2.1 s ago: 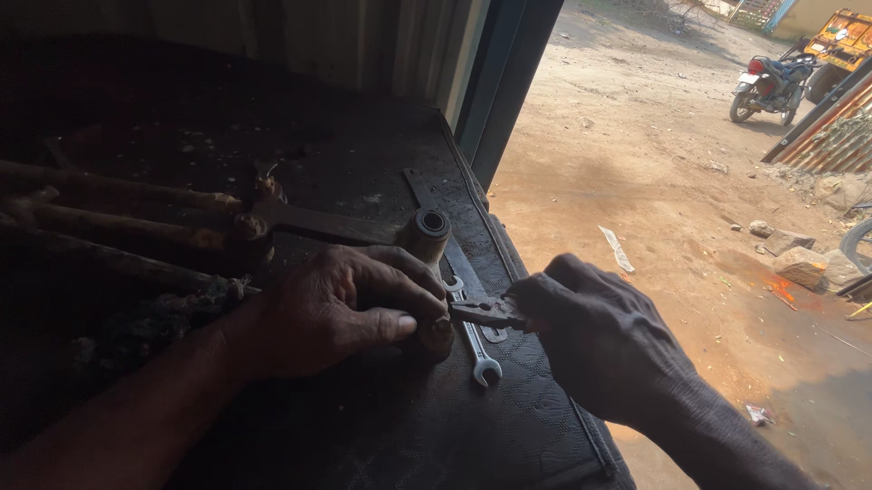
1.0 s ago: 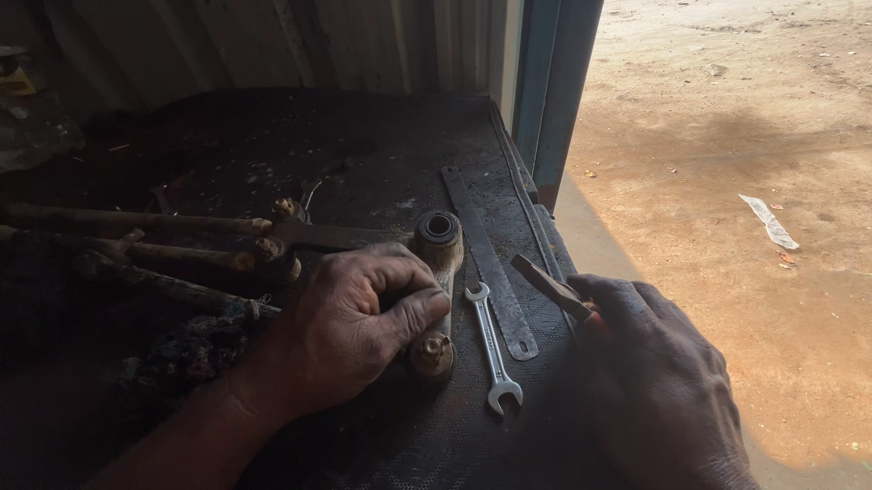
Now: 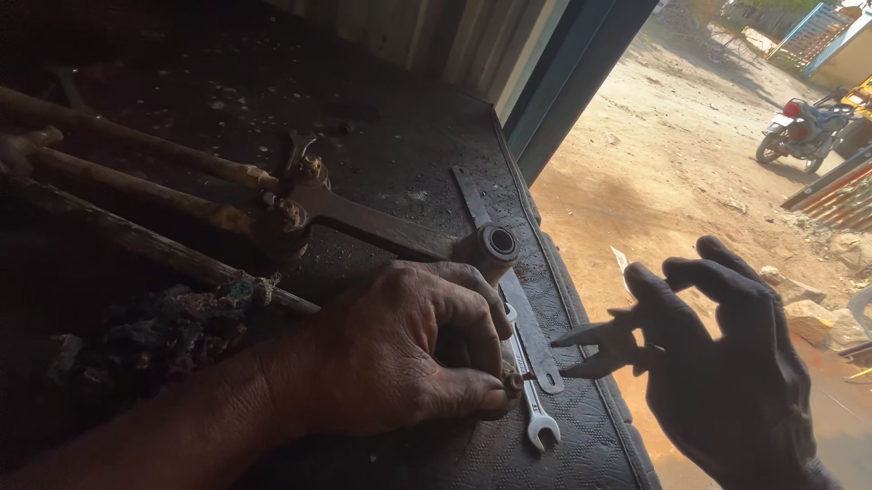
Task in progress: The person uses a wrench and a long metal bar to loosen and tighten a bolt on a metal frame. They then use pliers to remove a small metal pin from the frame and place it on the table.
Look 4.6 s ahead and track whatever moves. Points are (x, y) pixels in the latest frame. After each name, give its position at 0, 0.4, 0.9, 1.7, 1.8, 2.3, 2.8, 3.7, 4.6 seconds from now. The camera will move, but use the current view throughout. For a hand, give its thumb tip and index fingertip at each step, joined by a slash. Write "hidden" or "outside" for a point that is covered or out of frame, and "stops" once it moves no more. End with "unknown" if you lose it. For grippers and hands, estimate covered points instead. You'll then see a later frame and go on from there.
red-handled pliers: (624, 344) (594, 356) (592, 353) (598, 347) (597, 347) (592, 350) (591, 356) (579, 344) (536, 338)
left hand: (503, 413)/(485, 396) (504, 412)/(487, 397) (498, 412)/(483, 397) (505, 413)/(475, 398) (505, 414)/(476, 397) (507, 414)/(484, 397) (504, 414)/(478, 398) (507, 404)/(478, 387) (504, 395)/(482, 371)
right hand: (637, 330)/(628, 278) (626, 321)/(602, 279) (624, 316)/(607, 278) (646, 297)/(610, 244) (645, 301)/(608, 247) (621, 291)/(634, 265) (603, 336)/(611, 310) (617, 458)/(645, 386) (601, 433)/(550, 336)

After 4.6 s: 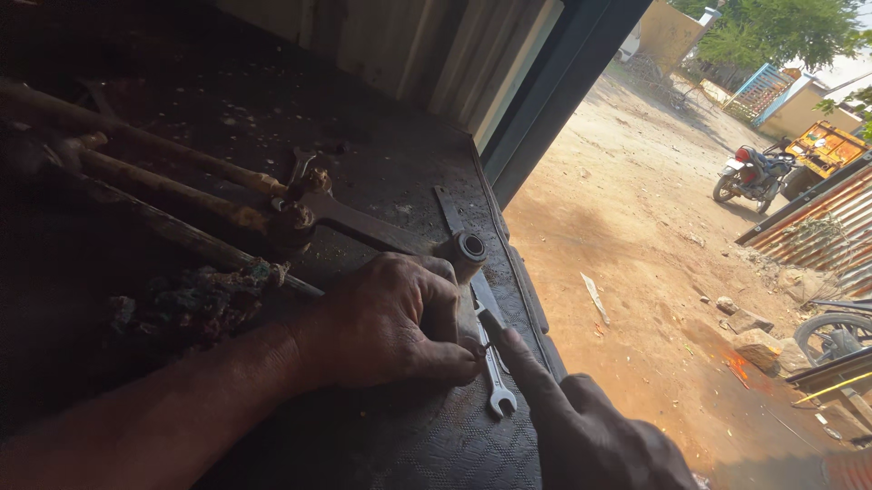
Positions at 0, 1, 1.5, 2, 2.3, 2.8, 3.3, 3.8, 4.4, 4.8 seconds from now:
red-handled pliers: (499, 333) (491, 330) (512, 304) (504, 316) (483, 320) (464, 347) (479, 327) (483, 344) (508, 345) (375, 488)
left hand: (469, 373)/(452, 354) (475, 369)/(450, 360) (475, 371)/(455, 358) (457, 373)/(438, 353) (439, 372)/(436, 353) (429, 364)/(420, 360) (428, 362)/(412, 364) (444, 362)/(422, 368) (442, 368)/(431, 358) (368, 274)/(378, 263)
right hand: (550, 414)/(510, 331) (533, 397)/(498, 311) (548, 396)/(543, 313) (502, 420)/(515, 334) (489, 401)/(518, 328) (473, 403)/(480, 326) (499, 383)/(521, 305) (500, 378)/(475, 296) (519, 395)/(518, 353) (429, 475)/(424, 430)

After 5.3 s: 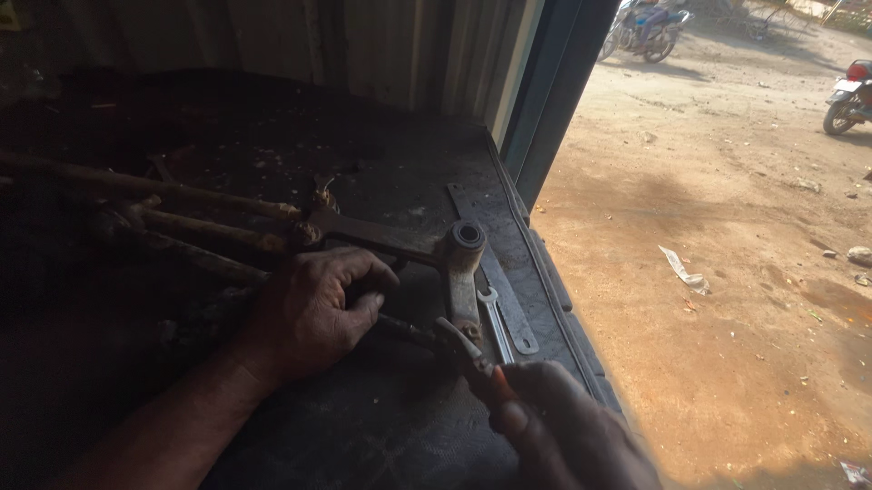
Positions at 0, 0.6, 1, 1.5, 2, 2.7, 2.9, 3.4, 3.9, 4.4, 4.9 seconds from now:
red-handled pliers: (482, 370) (436, 414) (456, 387) (535, 363) (569, 342) (542, 346) (539, 343) (528, 318) (523, 318) (522, 319) (531, 323)
left hand: (377, 298)/(389, 284) (376, 301)/(389, 282) (375, 302)/(389, 279) (391, 303)/(393, 295) (458, 351)/(443, 355) (460, 350)/(455, 345) (458, 352)/(450, 348) (456, 361)/(447, 365) (453, 367)/(445, 373) (454, 365)/(443, 369) (456, 364)/(447, 364)
right hand: (484, 409)/(488, 400) (469, 413)/(469, 394) (472, 420)/(475, 410) (571, 383)/(556, 372) (584, 391)/(588, 353) (563, 364)/(564, 354) (560, 349)/(560, 351) (558, 315)/(540, 316) (546, 319)/(526, 315) (540, 322)/(534, 289) (545, 333)/(530, 277)

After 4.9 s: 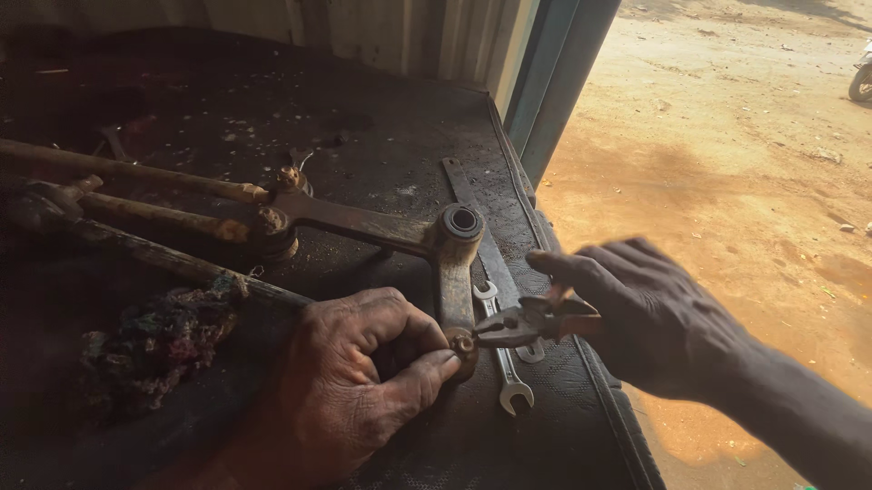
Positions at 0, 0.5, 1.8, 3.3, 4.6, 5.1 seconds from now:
red-handled pliers: (537, 318) (564, 337) (579, 296) (586, 342) (535, 320) (526, 317)
left hand: (449, 371)/(439, 370) (458, 359)/(449, 358) (468, 347)/(458, 349) (459, 351)/(458, 338) (442, 369)/(435, 371) (440, 366)/(433, 373)
right hand: (553, 329)/(536, 266) (595, 369)/(593, 347) (580, 352)/(580, 264) (597, 370)/(631, 357) (541, 334)/(554, 293) (523, 316)/(558, 251)

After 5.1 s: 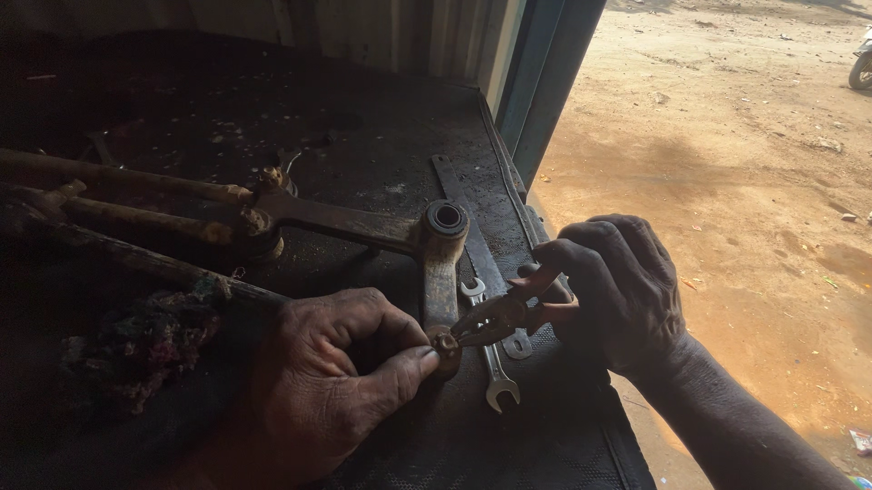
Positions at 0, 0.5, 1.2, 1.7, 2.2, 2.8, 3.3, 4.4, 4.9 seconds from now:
red-handled pliers: (515, 312) (522, 317) (613, 290) (625, 297) (588, 304) (591, 314) (495, 375) (499, 367) (485, 368)
small metal pin: hidden hidden hidden hidden hidden (377, 261) (409, 313) hidden hidden
left hand: (429, 362)/(422, 369) (431, 360)/(426, 366) (434, 357)/(423, 362) (429, 352)/(414, 356) (435, 341)/(424, 352) (373, 263)/(384, 282) (420, 334)/(439, 306) (444, 373)/(448, 263) (419, 389)/(423, 249)
right hand: (513, 310)/(545, 244) (522, 300)/(551, 272) (608, 330)/(615, 256) (592, 381)/(602, 324) (580, 383)/(588, 310) (574, 377)/(563, 333) (533, 413)/(521, 394) (520, 403)/(511, 400) (512, 407)/(498, 399)

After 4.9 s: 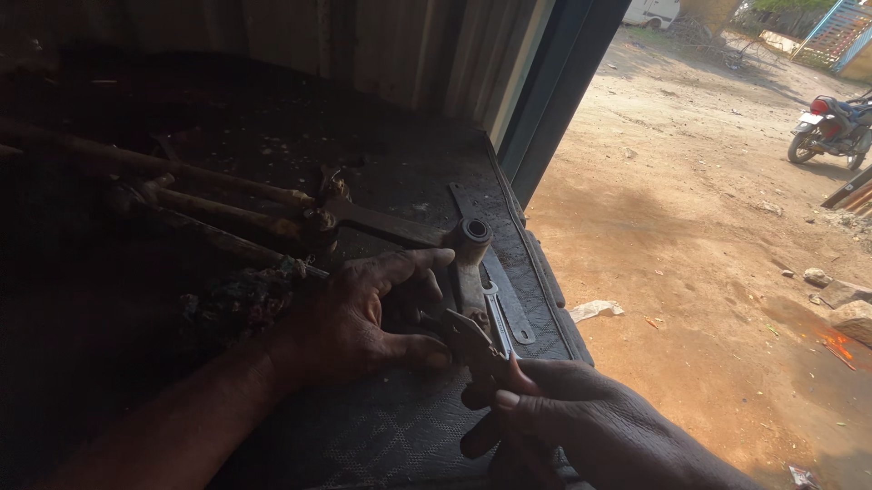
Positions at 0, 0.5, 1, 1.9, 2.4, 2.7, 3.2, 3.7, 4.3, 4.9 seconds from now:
red-handled pliers: (488, 362) (493, 371) (498, 357) (491, 354) (505, 358) (458, 414) (494, 352) (482, 353) (505, 351) (456, 352)
left hand: (446, 365)/(448, 258) (446, 350)/(448, 300) (447, 382)/(458, 344) (454, 329)/(462, 303) (459, 330)/(461, 298) (412, 280)/(429, 246) (431, 304)/(444, 283) (453, 332)/(462, 307) (452, 312)/(468, 291) (415, 250)/(424, 259)
right hand: (513, 391)/(496, 391) (494, 412)/(513, 383) (513, 389)/(508, 376) (503, 381)/(505, 369) (535, 417)/(521, 386) (493, 415)/(485, 401) (530, 428)/(508, 397) (525, 436)/(484, 395) (531, 414)/(518, 394) (467, 391)/(467, 351)

